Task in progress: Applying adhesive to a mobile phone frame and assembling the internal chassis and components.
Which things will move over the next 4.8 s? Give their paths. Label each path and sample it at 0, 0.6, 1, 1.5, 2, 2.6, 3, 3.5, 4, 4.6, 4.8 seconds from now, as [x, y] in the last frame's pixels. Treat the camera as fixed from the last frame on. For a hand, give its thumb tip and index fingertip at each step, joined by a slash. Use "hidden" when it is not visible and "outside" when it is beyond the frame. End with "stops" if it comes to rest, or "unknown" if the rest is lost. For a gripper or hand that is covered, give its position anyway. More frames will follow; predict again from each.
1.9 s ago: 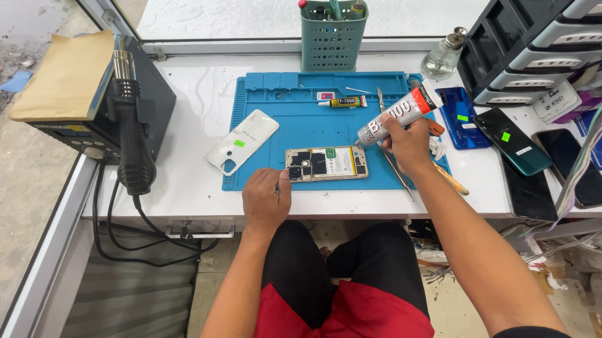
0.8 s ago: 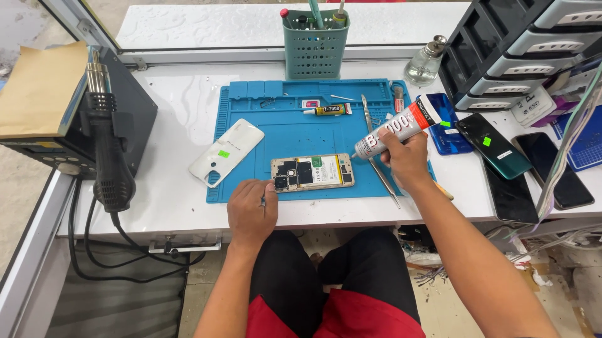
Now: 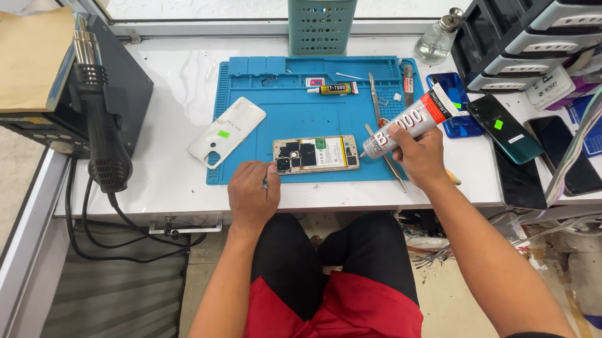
large silver B-7000 glue tube: [410, 122] [410, 125] [327, 120] [315, 118] [315, 125] [316, 132] [315, 140] [319, 141] [334, 143] [352, 144] [358, 144]
left hand: [272, 164]/[275, 173] [272, 165]/[274, 175] [266, 167]/[268, 180] [264, 167]/[267, 181] stops
right hand: [391, 126]/[394, 126] [390, 128]/[393, 125] [310, 123]/[315, 125] [298, 123]/[304, 123] [298, 130]/[303, 130] [300, 139]/[303, 139] [300, 147]/[304, 149] [304, 150]/[308, 152] [318, 150]/[322, 153] [336, 149]/[340, 152] [343, 149]/[346, 153]

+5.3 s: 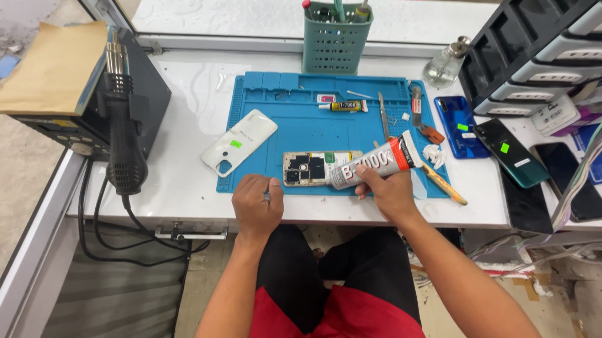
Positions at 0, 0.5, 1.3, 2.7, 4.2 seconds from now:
large silver B-7000 glue tube: [374, 163] [391, 162] [413, 165] [432, 207] [435, 214]
left hand: [271, 177]/[277, 191] [272, 176]/[278, 191] [272, 177]/[278, 192] [378, 207]/[378, 224] [391, 212]/[387, 226]
right hand: [360, 165]/[363, 169] [371, 164]/[374, 171] [396, 165]/[399, 170] [458, 196]/[431, 192] [464, 204]/[437, 201]

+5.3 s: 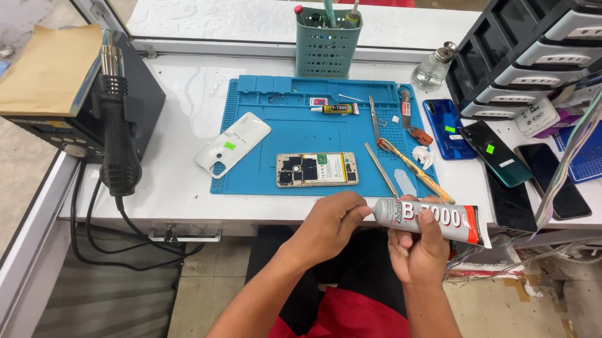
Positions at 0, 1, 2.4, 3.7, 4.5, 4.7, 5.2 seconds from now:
large silver B-7000 glue tube: [428, 219] [424, 207] [352, 82] stops
white phone back cover with grey inside: [232, 145] [232, 145] [232, 145] [332, 147] [382, 122] [390, 125] [375, 136]
small glue tube cap with pin: [368, 216] hidden hidden [318, 81] stops
left hand: [367, 209]/[361, 216] [368, 210]/[364, 218] [315, 85]/[320, 84] [316, 144]/[310, 143] [263, 118]/[267, 99] [273, 101]/[276, 112] [263, 104]/[263, 98]
right hand: [425, 213]/[427, 205] [426, 199]/[419, 194] [418, 257]/[402, 240] [330, 160]/[336, 147] [374, 136]/[385, 128] [371, 139]/[390, 128] [371, 141]/[378, 138]

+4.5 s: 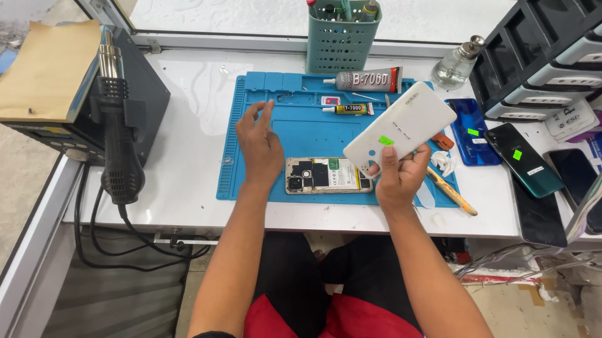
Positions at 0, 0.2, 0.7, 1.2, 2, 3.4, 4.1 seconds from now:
white phone back cover with grey inside: [400, 129] [409, 134] [392, 144] [367, 157] [359, 144] [367, 164] [341, 134]
left hand: [269, 122]/[274, 102] [280, 104]/[283, 115] [269, 109]/[269, 101] [348, 157]/[353, 159] [337, 153]/[347, 148] [380, 164]/[374, 161] [343, 145]/[343, 140]
right hand: [391, 146]/[403, 136] [388, 149]/[410, 137] [387, 151]/[395, 148] [378, 156]/[379, 159] [378, 159]/[383, 147] [391, 167]/[390, 171] [384, 160]/[385, 158]

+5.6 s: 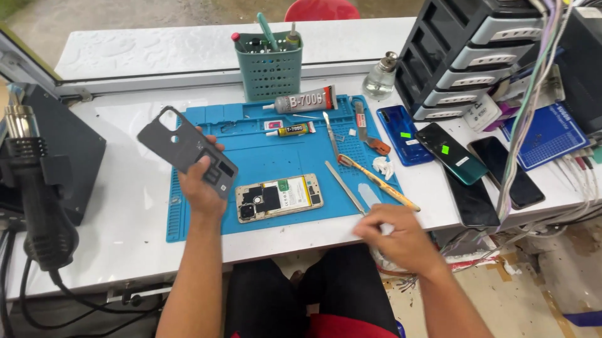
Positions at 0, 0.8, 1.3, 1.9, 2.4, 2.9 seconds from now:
white phone back cover with grey inside: [187, 151] [213, 160] [217, 157] [205, 161] [195, 165] [208, 163]
blue pen-shaped rotary tool: hidden hidden [576, 49] [540, 116] [346, 179] [320, 174]
left hand: [208, 159]/[198, 132] [235, 166]/[210, 144] [238, 165]/[212, 144] [228, 170]/[198, 149] [223, 176]/[194, 143] [213, 169]/[220, 145]
right hand: [361, 229]/[358, 228] [550, 78]/[555, 66] [573, 57]/[571, 50] [589, 125]/[569, 133] [377, 174]/[357, 171] [344, 165]/[326, 168]

